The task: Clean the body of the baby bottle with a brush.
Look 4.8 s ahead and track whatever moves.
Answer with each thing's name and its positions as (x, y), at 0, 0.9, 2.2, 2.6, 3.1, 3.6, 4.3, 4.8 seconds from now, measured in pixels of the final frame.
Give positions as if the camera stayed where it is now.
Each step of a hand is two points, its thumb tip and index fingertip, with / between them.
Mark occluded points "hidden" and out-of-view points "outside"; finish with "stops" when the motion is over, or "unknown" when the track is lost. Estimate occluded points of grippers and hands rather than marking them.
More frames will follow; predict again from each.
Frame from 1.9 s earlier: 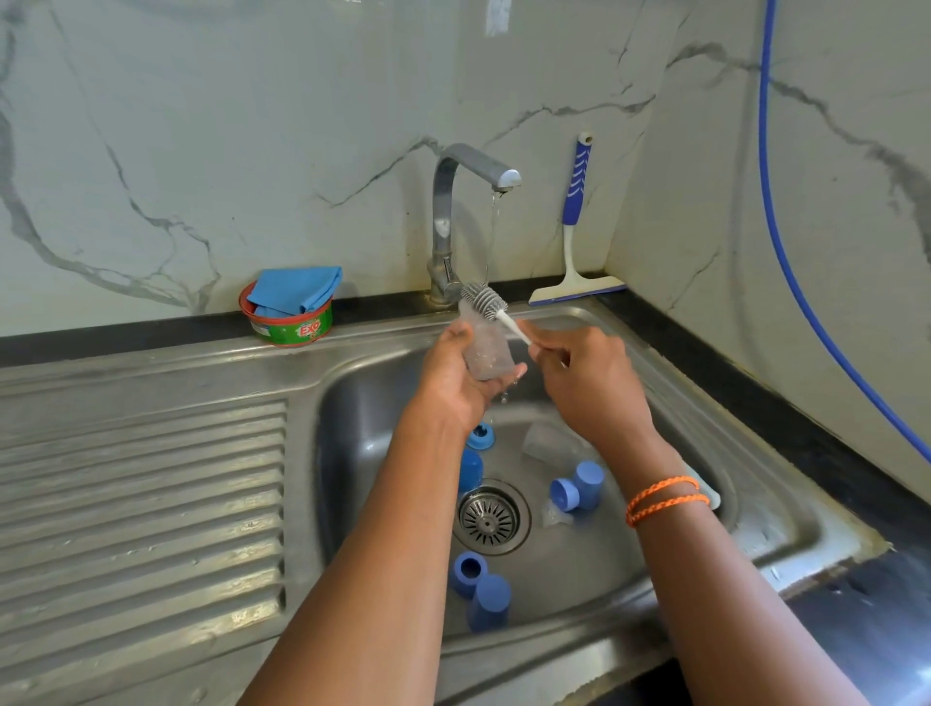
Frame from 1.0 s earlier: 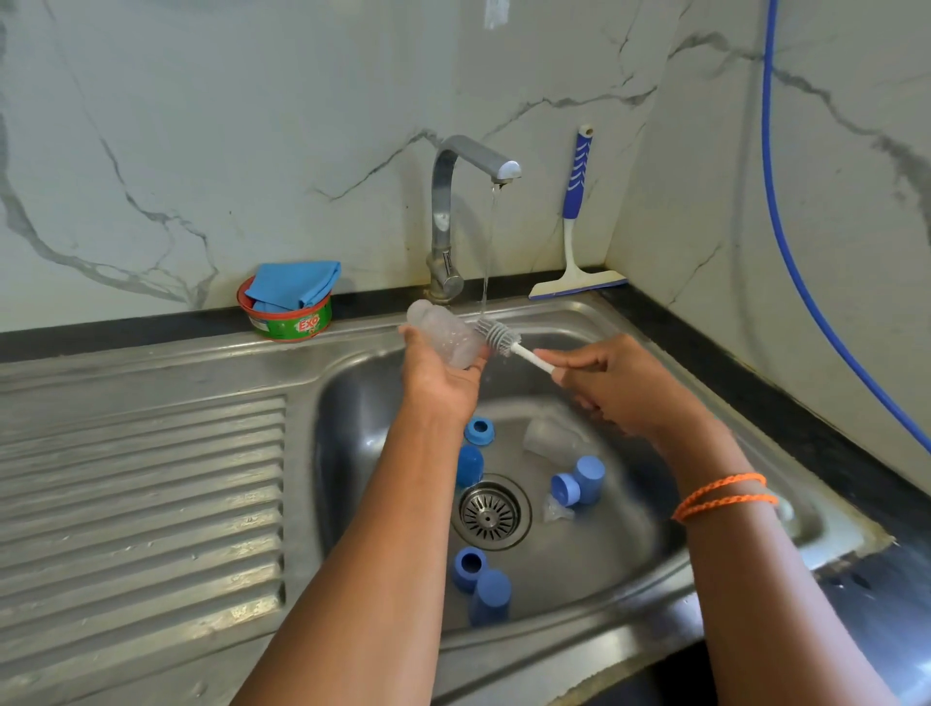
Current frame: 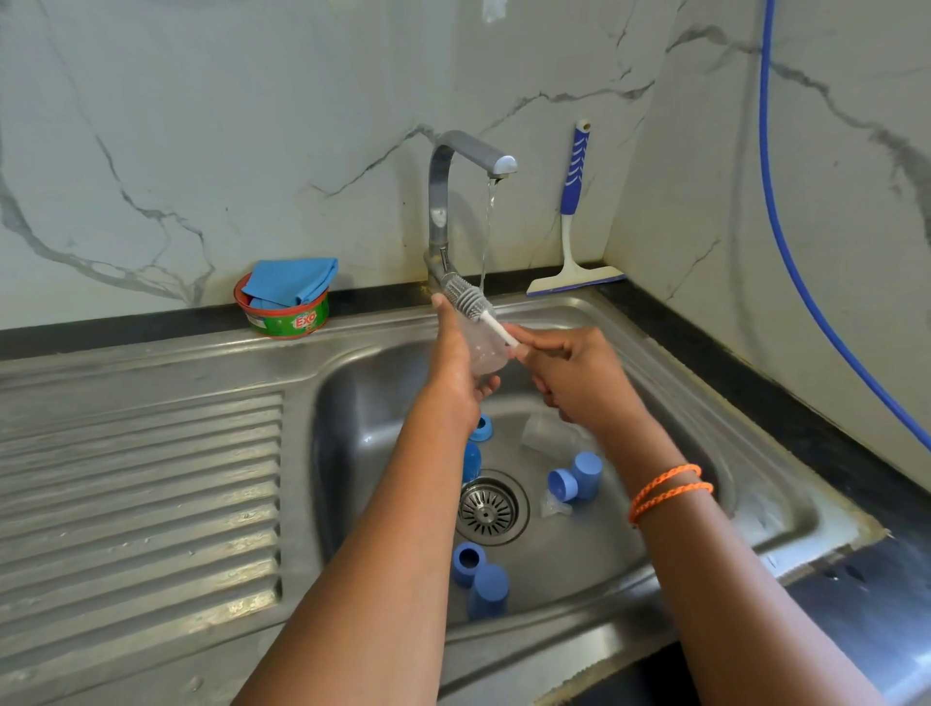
small clear baby bottle: (482, 342) (509, 343) (495, 329) (467, 324) (460, 317) (465, 327) (488, 333) (455, 323)
grey and white bottle brush: (511, 341) (528, 330) (540, 326) (541, 349) (539, 341) (525, 330) stops
left hand: (435, 294)/(485, 321) (501, 310)/(520, 329) (467, 307)/(504, 324) (470, 296)/(475, 310) (459, 299)/(458, 315) (448, 294)/(453, 314) (473, 300)/(473, 323) (438, 296)/(446, 320)
right hand: (523, 342)/(506, 323) (539, 334)/(518, 317) (551, 328)/(533, 320) (552, 347)/(532, 328) (551, 342)/(533, 321) (544, 335)/(525, 311) (535, 337)/(516, 315) (535, 340)/(518, 321)

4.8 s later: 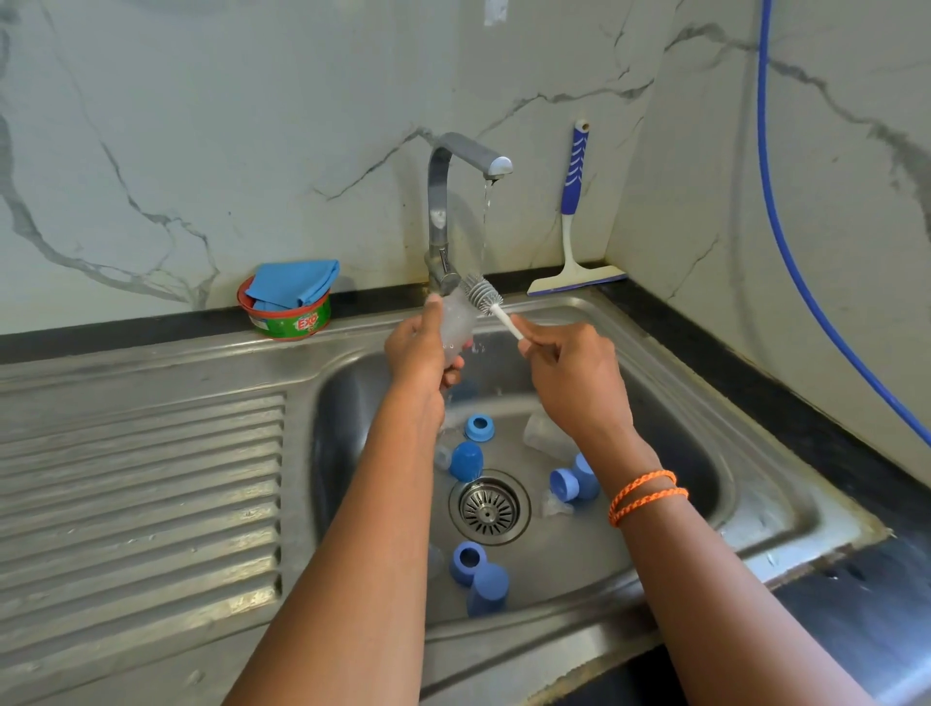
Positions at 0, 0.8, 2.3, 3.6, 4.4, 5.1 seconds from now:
small clear baby bottle: (454, 323) (481, 327) (475, 337) (445, 327) stops
grey and white bottle brush: (518, 335) (525, 348) (519, 342) (558, 344) (532, 368) (518, 352)
left hand: (437, 297)/(445, 320) (469, 302)/(479, 323) (470, 327)/(461, 290) (438, 305)/(428, 328) (440, 302)/(418, 294) (430, 296)/(425, 311)
right hand: (533, 339)/(517, 321) (537, 347)/(520, 333) (535, 347)/(521, 351) (559, 342)/(551, 323) (538, 367)/(535, 375) (526, 354)/(518, 349)

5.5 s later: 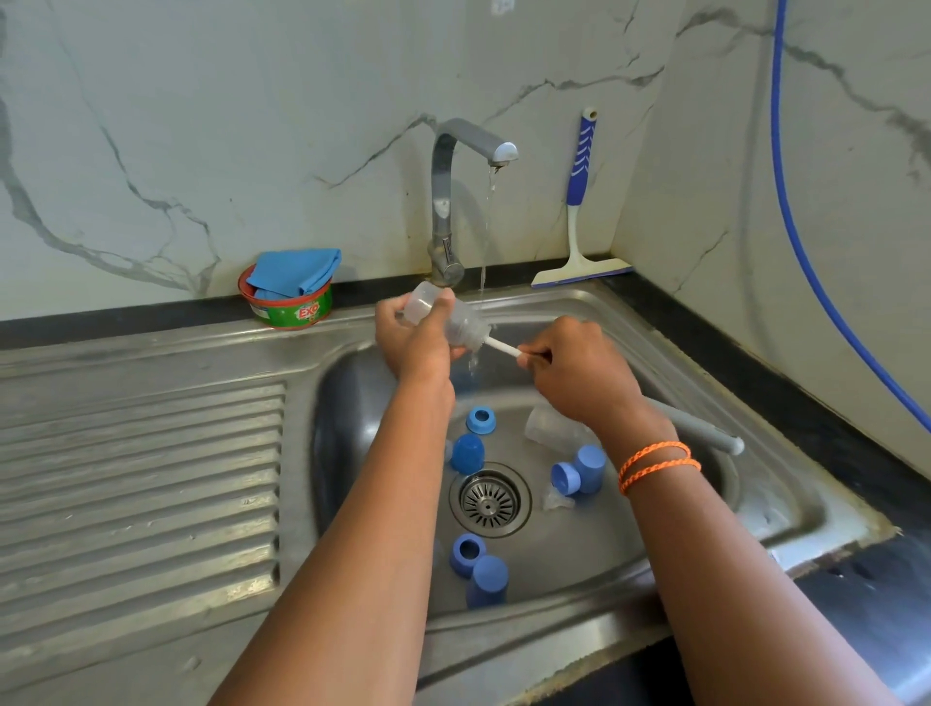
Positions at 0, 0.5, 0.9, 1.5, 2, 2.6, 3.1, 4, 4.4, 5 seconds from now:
small clear baby bottle: (451, 319) (449, 322) (446, 320) (454, 333) (453, 335) (458, 332) (453, 332) (430, 329) stops
grey and white bottle brush: (516, 352) (511, 345) (516, 361) (529, 326) (525, 326) (527, 330) (528, 340) (493, 364) (487, 354) (477, 352)
left hand: (448, 293)/(420, 299) (441, 299)/(427, 317) (440, 303)/(430, 299) (441, 322)/(445, 337) (439, 328)/(446, 341) (456, 315)/(455, 329) (454, 318)/(444, 328) (419, 301)/(426, 314) (414, 306)/(420, 317) (421, 282)/(430, 304)
right hand: (521, 353)/(521, 360) (518, 346)/(509, 348) (524, 361)/(514, 354) (552, 322)/(550, 343) (552, 327)/(542, 335) (561, 330)/(544, 336) (563, 339)/(548, 347) (505, 365)/(500, 375) (503, 356)/(500, 375) (490, 354)/(490, 376)

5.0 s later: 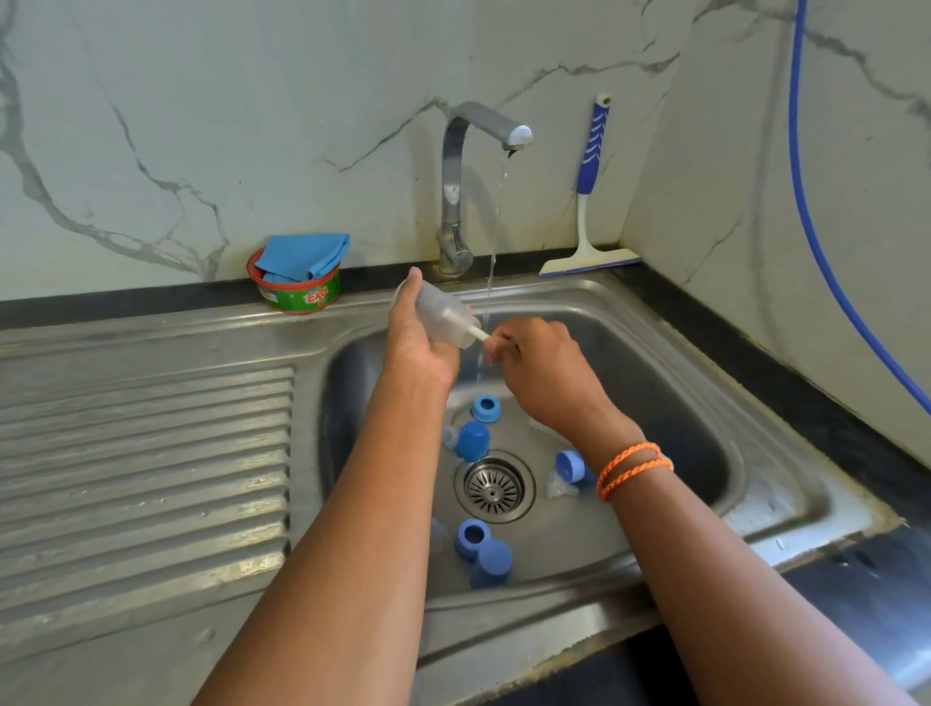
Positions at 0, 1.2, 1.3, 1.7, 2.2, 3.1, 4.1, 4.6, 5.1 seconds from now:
small clear baby bottle: (441, 314) (441, 319) (443, 312) (435, 309) (445, 307) (454, 317) (451, 332) (450, 330) (433, 306)
grey and white bottle brush: (486, 338) (489, 339) (495, 334) (494, 345) (503, 345) (496, 347) (486, 354) (491, 350) (493, 332)
left hand: (431, 267)/(439, 290) (430, 274)/(441, 297) (431, 278)/(431, 301) (415, 279)/(433, 296) (419, 290)/(435, 299) (441, 271)/(445, 297) (447, 291)/(430, 308) (445, 289)/(415, 305) (422, 274)/(413, 298)
right hand: (500, 341)/(498, 362) (499, 339)/(507, 361) (504, 333)/(516, 355) (503, 346)/(501, 366) (514, 345)/(514, 360) (504, 348)/(509, 373) (492, 353)/(504, 374) (499, 349)/(505, 354) (503, 335)/(503, 360)

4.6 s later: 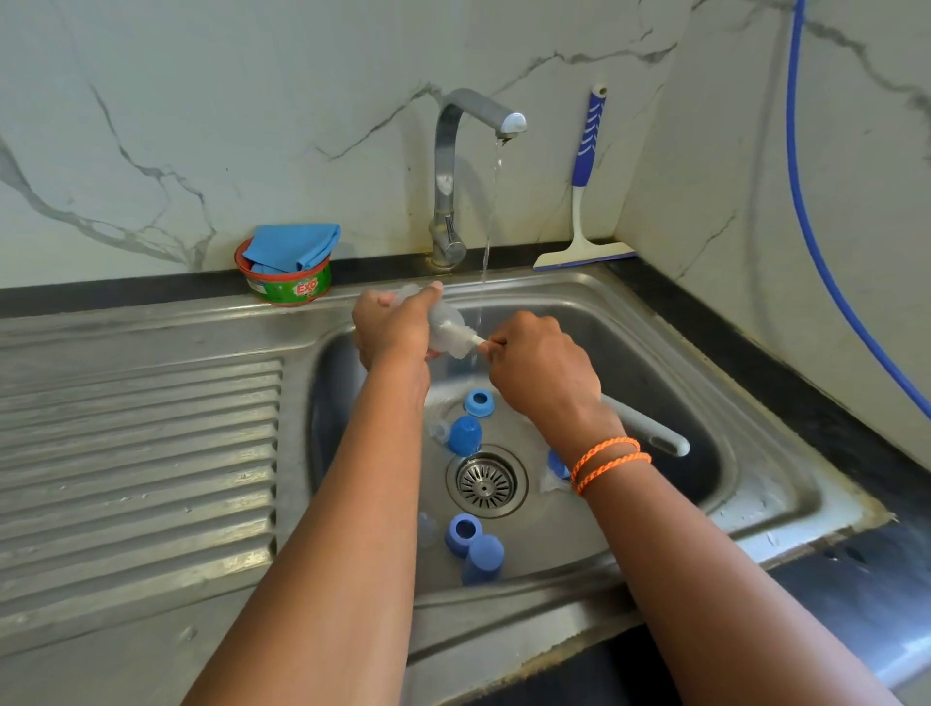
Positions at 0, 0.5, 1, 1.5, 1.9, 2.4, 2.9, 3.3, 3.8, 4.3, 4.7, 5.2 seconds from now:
small clear baby bottle: (442, 323) (425, 299) (417, 291) (415, 306) (432, 301) (422, 306) (423, 310) (449, 301) (447, 308) (453, 309) (451, 311) (454, 317)
grey and white bottle brush: (483, 344) (485, 326) (485, 326) (479, 345) (483, 334) (472, 333) (468, 350) (492, 327) (506, 329) (551, 302) (551, 298) (557, 319)
left hand: (437, 281)/(406, 298) (414, 266)/(404, 291) (404, 256)/(403, 278) (404, 264)/(400, 280) (422, 265)/(401, 273) (410, 266)/(411, 277) (420, 268)/(413, 272) (438, 274)/(427, 287) (439, 275)/(431, 286) (435, 282)/(435, 292) (429, 285)/(425, 302) (438, 300)/(434, 303)
right hand: (491, 343)/(498, 348) (495, 329)/(495, 354) (497, 328)/(496, 358) (488, 346)/(498, 376) (492, 331)/(504, 358) (479, 334)/(497, 367) (475, 351)/(486, 380) (499, 331)/(508, 363) (512, 329)/(520, 358) (559, 292)/(564, 306) (564, 290)/(566, 299) (583, 306)/(584, 335)

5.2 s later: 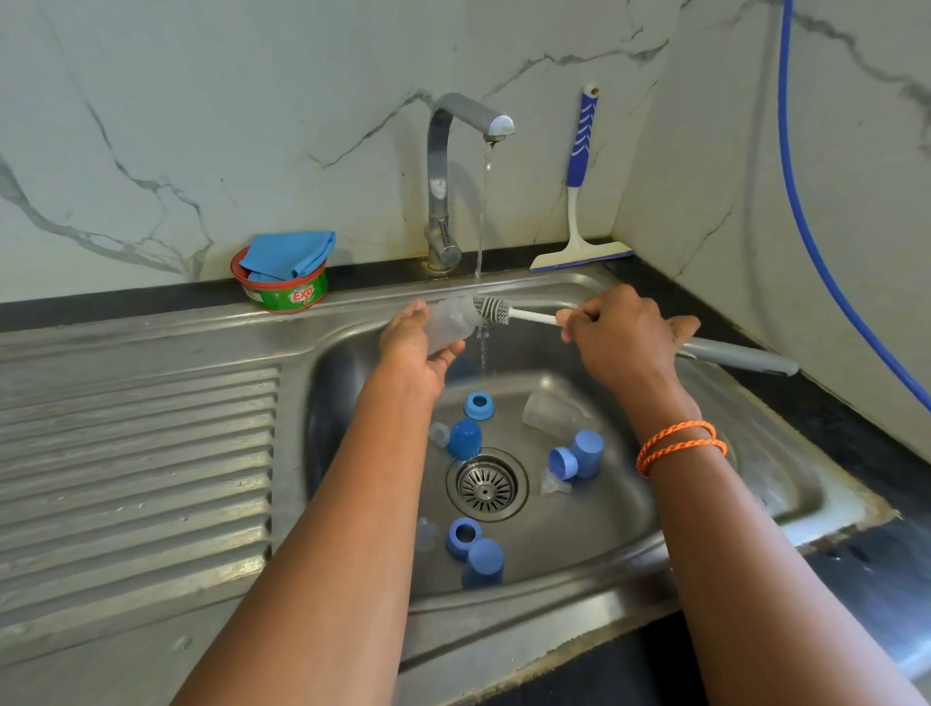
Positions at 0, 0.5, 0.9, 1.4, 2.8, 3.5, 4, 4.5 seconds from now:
small clear baby bottle: (449, 320) (462, 315) (487, 298) (473, 303) (432, 298) (163, 317) outside outside
grey and white bottle brush: (553, 320) (559, 297) (543, 290) (533, 304) (523, 342) (225, 340) (41, 456) (28, 471)
left hand: (433, 304)/(429, 307) (445, 296)/(447, 316) (482, 295)/(479, 307) (455, 295)/(467, 308) (453, 312)/(431, 255) (174, 315)/(147, 265) outside outside
right hand: (578, 307)/(580, 336) (583, 283)/(581, 304) (556, 289)/(551, 318) (550, 305)/(544, 334) (537, 335)/(553, 350) (230, 346)/(234, 376) outside/(14, 429) outside

